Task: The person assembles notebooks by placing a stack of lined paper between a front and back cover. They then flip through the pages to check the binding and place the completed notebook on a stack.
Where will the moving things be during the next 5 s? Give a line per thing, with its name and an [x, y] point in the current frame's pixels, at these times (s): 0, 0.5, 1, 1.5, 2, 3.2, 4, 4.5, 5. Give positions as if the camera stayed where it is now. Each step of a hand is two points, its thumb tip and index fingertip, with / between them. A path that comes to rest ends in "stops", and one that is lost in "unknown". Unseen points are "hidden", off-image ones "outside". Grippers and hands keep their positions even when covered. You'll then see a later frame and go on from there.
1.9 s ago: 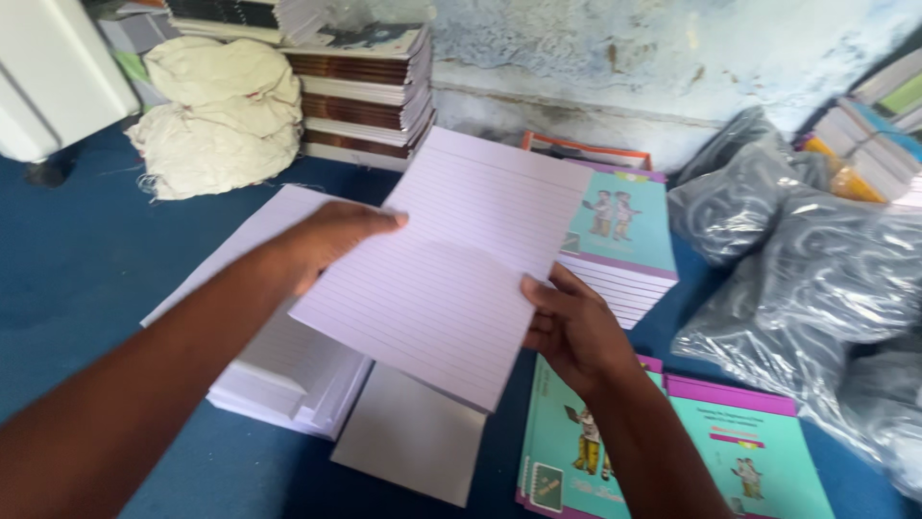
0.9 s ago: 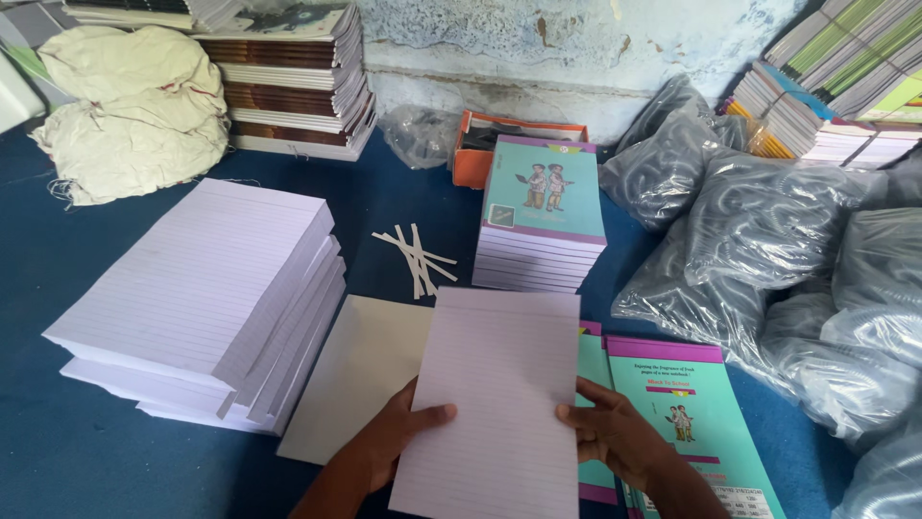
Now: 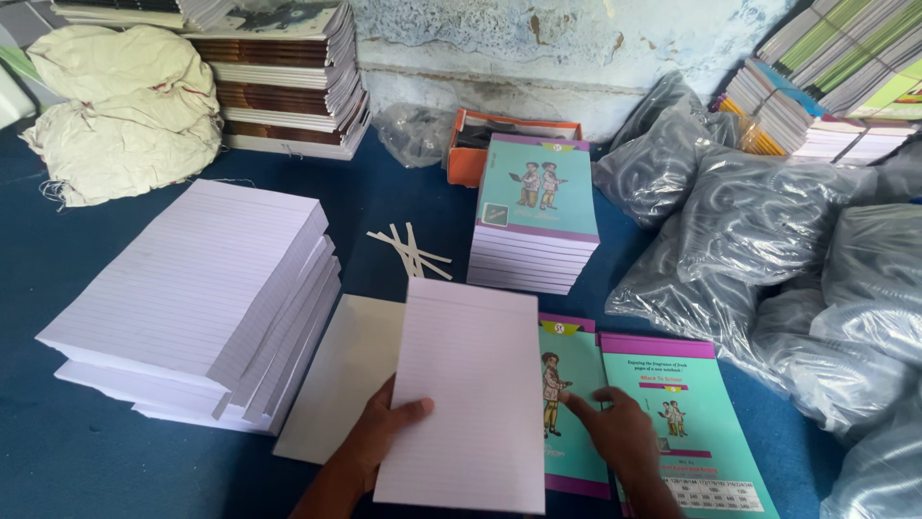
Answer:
bundle of lined paper: [465, 392] [455, 380] [454, 381] [453, 383] [448, 381] [465, 393] [486, 405] [489, 406] [495, 412]
teal illustrated front cover: [559, 399] [548, 397] [553, 397] [568, 382] [634, 359] [499, 394] [485, 406] [487, 407] [496, 408]
left hand: [432, 404]/[419, 378] [422, 392]/[412, 374] [420, 394]/[411, 375] [420, 397]/[409, 377] [416, 395]/[406, 374] [438, 404]/[435, 384] [450, 410]/[440, 378] [424, 379]/[441, 387] [437, 379]/[452, 387]
right hand: [562, 399]/[593, 407] [557, 430]/[611, 423] [574, 419]/[613, 408] [620, 391]/[633, 383] [702, 374]/[700, 369] [555, 383]/[560, 399] [530, 410]/[534, 403] [526, 406]/[535, 395] [533, 414]/[540, 398]

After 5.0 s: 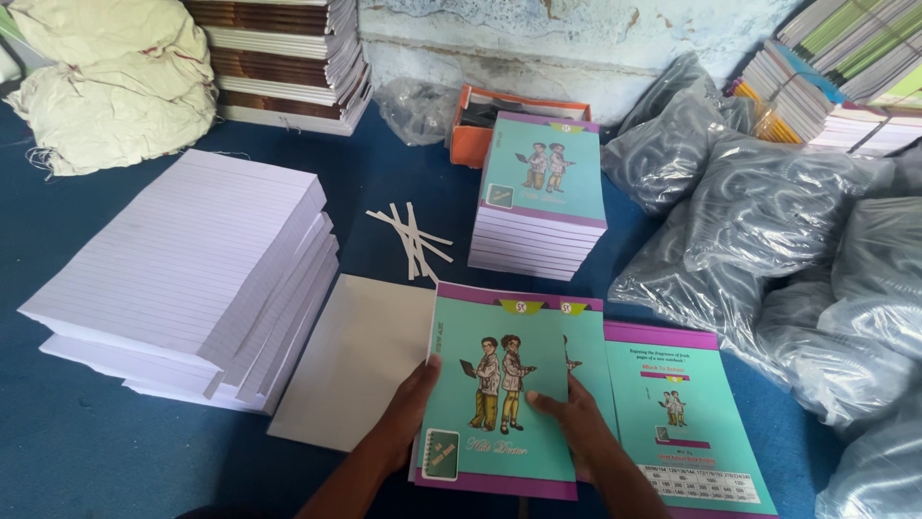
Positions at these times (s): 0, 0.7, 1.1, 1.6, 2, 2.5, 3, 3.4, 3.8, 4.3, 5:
teal back cover with white reverse: [677, 412] [677, 412] [677, 412] [677, 412] [677, 412] [728, 433] [729, 436] [724, 434] [729, 436] [703, 427] [701, 423]
left hand: [435, 356]/[450, 363] [467, 387]/[458, 371] [467, 383]/[461, 370] [475, 392]/[466, 370] stops
right hand: [531, 393]/[539, 377] [536, 399]/[543, 387] [532, 397]/[541, 384] [535, 398]/[546, 387] [623, 393]/[635, 384] [630, 421]/[668, 399] [651, 422]/[685, 400] [654, 442]/[707, 422] [658, 459]/[701, 442] [691, 435]/[758, 443] [709, 429]/[738, 440]

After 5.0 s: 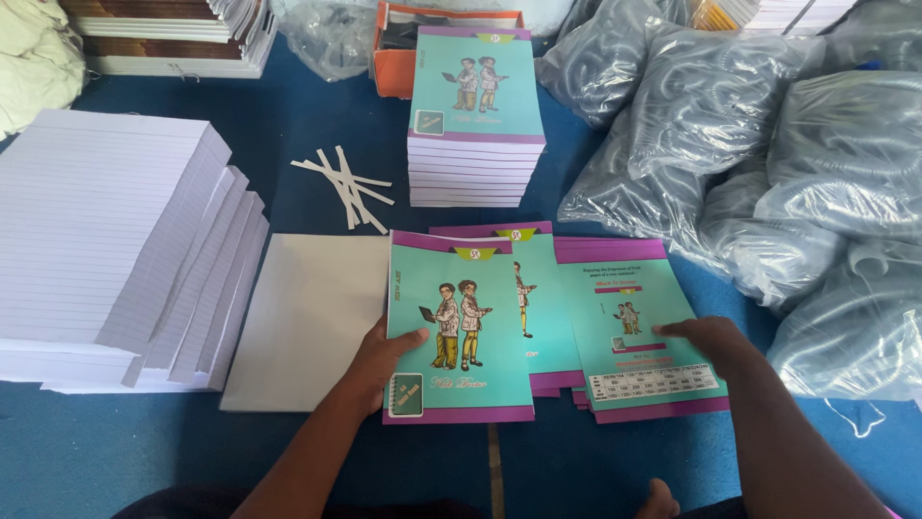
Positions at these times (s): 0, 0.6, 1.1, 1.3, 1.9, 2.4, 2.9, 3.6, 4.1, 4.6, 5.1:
bundle of lined paper: [457, 324] [458, 324] [455, 324] [456, 322] [454, 323] [433, 310] [382, 280] [476, 294] [488, 294] stops
teal illustrated front cover: [458, 327] [459, 327] [457, 326] [459, 325] [457, 326] [434, 311] [383, 280] [477, 297] [489, 297] stops
teal back cover with white reverse: [637, 329] [648, 330] [650, 330] [652, 330] [687, 281] [608, 272] [555, 290] [508, 301] [498, 298] hidden hidden
left hand: [425, 335]/[415, 314] [426, 335]/[416, 314] [425, 334]/[416, 313] [425, 333]/[416, 312] [423, 334]/[417, 314] [399, 326]/[391, 305] [350, 301]/[349, 283] [443, 308]/[435, 288] [456, 304]/[446, 284] [462, 303]/[450, 283] [464, 300]/[450, 280]
right hand: [657, 332]/[685, 337] [673, 329]/[728, 311] [595, 366]/[625, 309] [603, 358]/[622, 316] [716, 273]/[706, 239] [669, 276]/[668, 253] [610, 297]/[612, 277] [567, 289]/[548, 297] [562, 290]/[541, 302] [547, 287]/[539, 299] [544, 292]/[540, 302]

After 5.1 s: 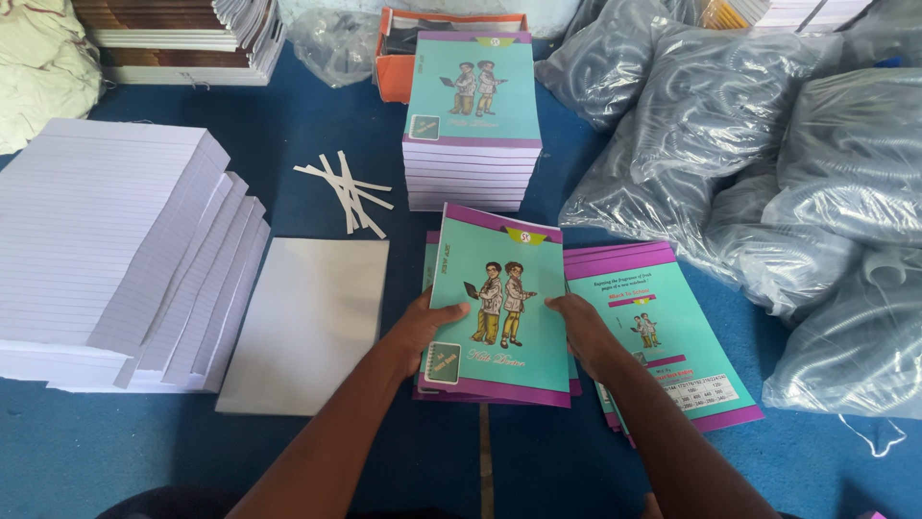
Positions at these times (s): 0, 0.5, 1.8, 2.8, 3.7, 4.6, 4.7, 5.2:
clear plastic cover sheet: [305, 323] [305, 323] [300, 331] [427, 322] [479, 317] [500, 321] stops
left hand: [468, 309]/[456, 289] [473, 309]/[463, 292] [385, 342]/[352, 323] [448, 304]/[442, 309] [452, 314]/[433, 269] [467, 330]/[432, 294] [469, 329]/[434, 293] [471, 329]/[429, 299]
right hand: [550, 300]/[547, 310] [536, 315]/[550, 306] [534, 318]/[552, 307] [533, 318]/[549, 305] [534, 317]/[548, 304] [539, 306]/[553, 308] stops

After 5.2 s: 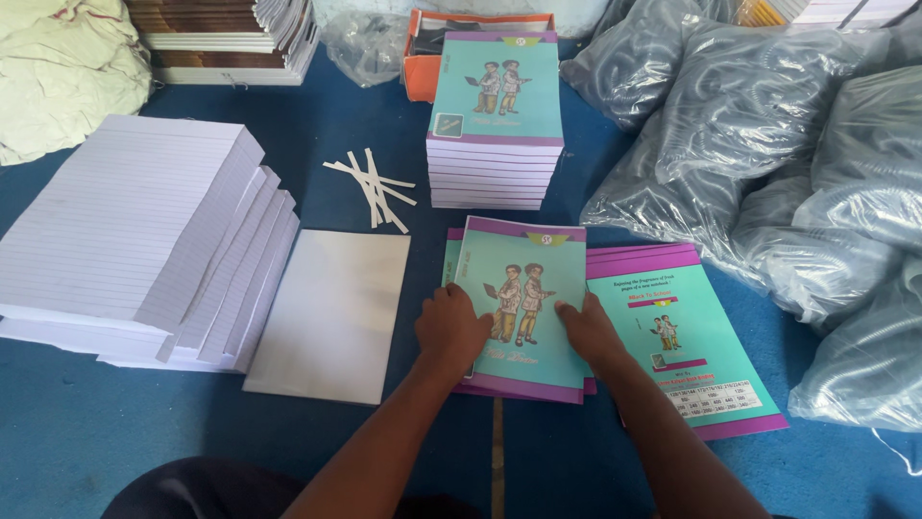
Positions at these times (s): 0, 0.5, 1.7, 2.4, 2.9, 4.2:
bundle of lined paper: [521, 304] [523, 304] [528, 322] [532, 313] [537, 310] [524, 267]
teal illustrated front cover: [523, 306] [524, 305] [528, 319] [532, 308] [537, 305] [524, 275]
clear plastic cover sheet: [521, 307] [524, 305] [528, 319] [532, 308] [537, 305] [524, 275]
left hand: [491, 322]/[450, 292] [490, 317]/[451, 294] [482, 343]/[480, 345] [505, 355]/[500, 346] [529, 353]/[517, 340] [440, 293]/[440, 250]
right hand: [560, 302]/[576, 302] [550, 298]/[574, 289] [556, 308]/[568, 288] [651, 275]/[596, 304] [584, 324]/[581, 329] [592, 288]/[591, 272]

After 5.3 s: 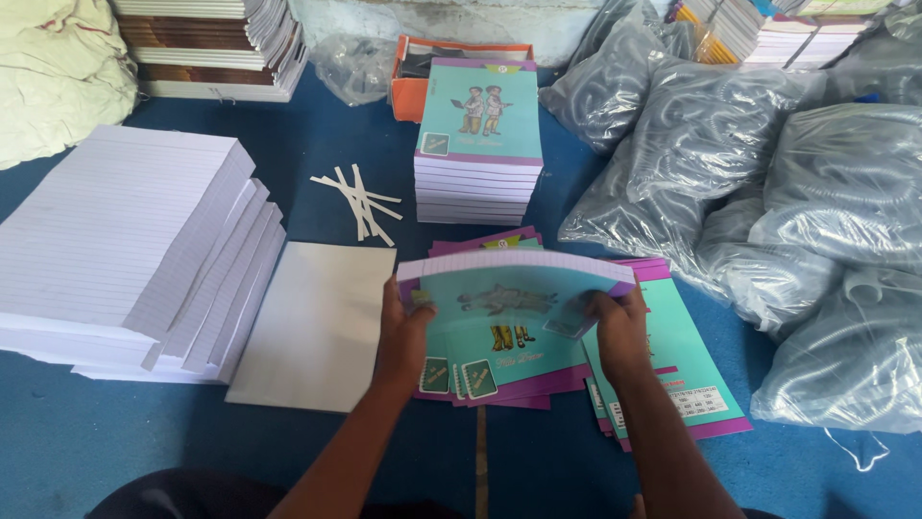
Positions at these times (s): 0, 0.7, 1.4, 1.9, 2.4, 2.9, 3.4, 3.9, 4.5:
bundle of lined paper: [511, 288] [513, 287] [515, 291] [505, 292] [498, 291] [517, 281] [518, 290] [527, 258] [514, 273]
teal illustrated front cover: [510, 300] [510, 299] [512, 301] [502, 302] [496, 302] [518, 292] [518, 297] [522, 266] [511, 282]
clear plastic cover sheet: [510, 300] [510, 299] [512, 301] [502, 302] [496, 302] [518, 292] [518, 297] [522, 266] [511, 282]
left hand: [429, 309]/[420, 279] [434, 297]/[424, 278] [437, 297]/[428, 275] [438, 297]/[430, 275] [436, 294]/[429, 275] [427, 282]/[390, 259] [474, 308]/[469, 289] [471, 275]/[462, 264] [464, 283]/[452, 268]
right hand: [597, 295]/[595, 268] [583, 303]/[578, 289] [606, 290]/[614, 262] [518, 295]/[516, 232] [503, 293]/[497, 255] [523, 276]/[511, 252] [553, 285]/[550, 264] [550, 272]/[550, 264] [543, 281]/[554, 269]

